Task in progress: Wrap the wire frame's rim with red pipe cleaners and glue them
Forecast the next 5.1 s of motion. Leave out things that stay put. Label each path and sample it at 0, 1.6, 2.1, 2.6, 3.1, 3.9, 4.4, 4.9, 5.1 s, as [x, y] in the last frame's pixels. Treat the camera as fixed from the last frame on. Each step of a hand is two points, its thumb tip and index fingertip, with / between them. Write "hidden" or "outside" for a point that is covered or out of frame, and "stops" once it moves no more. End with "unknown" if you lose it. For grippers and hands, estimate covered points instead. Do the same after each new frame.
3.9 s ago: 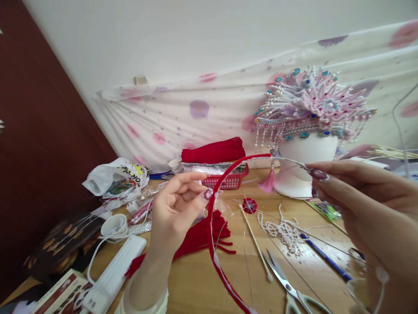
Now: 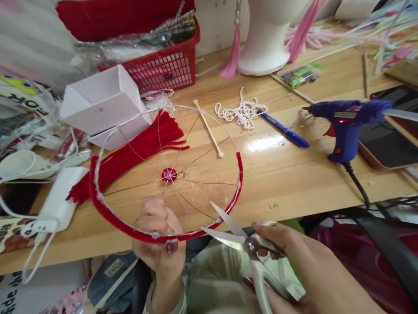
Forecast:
round wire frame with red-wrapped rim: [167, 174] [146, 195] [183, 160] [202, 165] [207, 162] [205, 158] [205, 158] [212, 161] [207, 156]
white-handled scissors: [252, 247] [243, 224] [272, 240] [276, 247] [281, 234] [297, 242] [292, 243] [299, 241] [306, 248]
left hand: [176, 230]/[174, 240] [182, 227]/[186, 246] [155, 181]/[145, 205] [175, 178]/[153, 195] [180, 172]/[160, 195] [181, 174]/[161, 195] [185, 182]/[172, 198] [191, 186]/[173, 207] [189, 179]/[170, 204]
right hand: [262, 279]/[249, 237] [243, 247]/[242, 221] [286, 230]/[267, 212] [295, 227]/[268, 217] [290, 222]/[267, 205] [296, 228]/[277, 213] [290, 228]/[278, 221] [294, 227]/[284, 221] [291, 233]/[284, 221]

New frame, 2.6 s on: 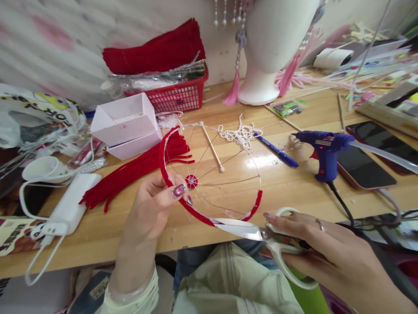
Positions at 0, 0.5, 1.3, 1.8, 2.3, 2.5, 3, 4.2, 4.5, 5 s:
round wire frame with red-wrapped rim: [210, 176] [215, 174] [214, 172] [214, 171] [219, 174] [215, 170] [214, 173] [200, 169] [203, 176] [212, 174]
white-handled scissors: [264, 234] [266, 229] [272, 231] [268, 234] [272, 233] [276, 237] [271, 234] [285, 219] [280, 227] [281, 231]
left hand: [190, 185]/[171, 199] [195, 180]/[177, 198] [196, 182]/[178, 198] [200, 188]/[187, 201] [206, 190]/[188, 208] [203, 186]/[185, 206] [205, 190]/[189, 208] [185, 184]/[172, 201] [176, 180]/[160, 198] [181, 165]/[162, 180]
right hand: [286, 234]/[262, 224] [282, 231]/[261, 213] [287, 236]/[270, 220] [281, 236]/[271, 228] [285, 235]/[276, 228] [283, 240]/[276, 228] [279, 238]/[271, 229] [289, 227]/[284, 211] [282, 232]/[275, 218] [287, 231]/[276, 221]

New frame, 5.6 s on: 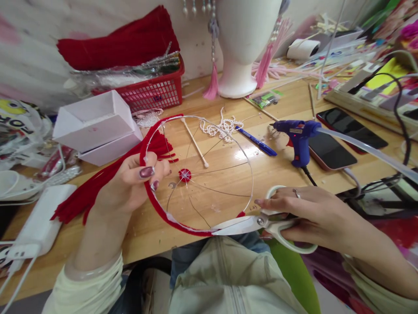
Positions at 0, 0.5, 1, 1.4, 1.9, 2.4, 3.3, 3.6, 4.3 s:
white-handled scissors: [261, 222] [264, 227] [269, 225] [265, 226] [265, 227] [265, 232] [266, 231] [267, 229] [268, 223]
left hand: [161, 166]/[142, 182] [161, 168]/[145, 181] [158, 168]/[142, 182] [165, 169]/[146, 185] [170, 170]/[147, 184] [161, 164]/[145, 178] [159, 161]/[146, 176] [157, 162]/[144, 175] [160, 163]/[149, 176]
right hand: [272, 211]/[257, 210] [287, 227]/[263, 215] [284, 221]/[265, 211] [276, 218]/[264, 216] [275, 220]/[260, 216] [280, 222]/[263, 218] [283, 225]/[264, 219] unknown

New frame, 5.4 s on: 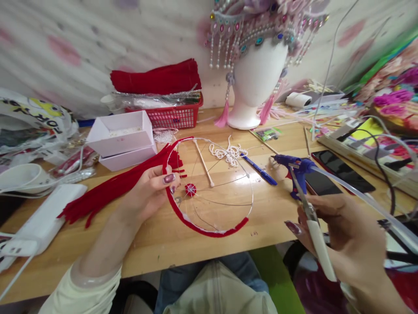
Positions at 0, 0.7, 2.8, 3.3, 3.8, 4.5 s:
round wire frame with red-wrapped rim: [208, 187] [194, 194] hidden hidden hidden [148, 156]
white-handled scissors: [310, 212] [250, 185] [244, 187] stops
single red pipe cleaner: hidden hidden hidden hidden [201, 121] [175, 140]
left hand: [177, 174]/[160, 186] [167, 195]/[149, 206] unknown
right hand: [285, 223]/[297, 202] [252, 192]/[252, 182] [147, 157]/[155, 174] [132, 170]/[134, 173] [185, 131]/[187, 128] [200, 127]/[190, 137]

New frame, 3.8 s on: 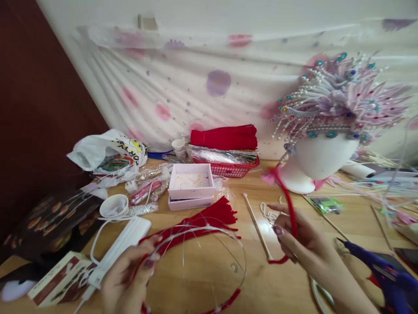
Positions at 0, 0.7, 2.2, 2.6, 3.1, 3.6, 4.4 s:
round wire frame with red-wrapped rim: hidden [260, 254] [262, 250] [256, 257] [249, 255] [252, 260] [257, 259]
single red pipe cleaner: [292, 214] [284, 243] [279, 246] [273, 232] [264, 229] [263, 226] [274, 220]
right hand: [276, 220]/[267, 207] [314, 242]/[300, 244] [297, 239]/[289, 247] [292, 233]/[280, 236] [279, 229]/[276, 235] [287, 233]/[279, 239] [306, 241]/[305, 248]

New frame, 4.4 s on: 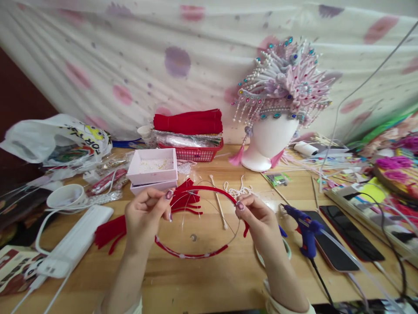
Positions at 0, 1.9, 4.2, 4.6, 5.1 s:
round wire frame with red-wrapped rim: [196, 222] [190, 209] [207, 209] [209, 215] [210, 215]
single red pipe cleaner: [214, 189] [202, 170] [251, 198] stops
blue hot glue gun: [306, 227] [306, 227] [307, 263] [283, 265] [280, 264]
left hand: [172, 193]/[164, 202] [151, 188]/[149, 200] [197, 220]/[204, 221] [195, 233]/[204, 236] [198, 233]/[207, 235]
right hand: [237, 203]/[239, 210] [231, 207]/[234, 205] [303, 266]/[274, 268] [279, 273]/[264, 282] [273, 273]/[268, 282]

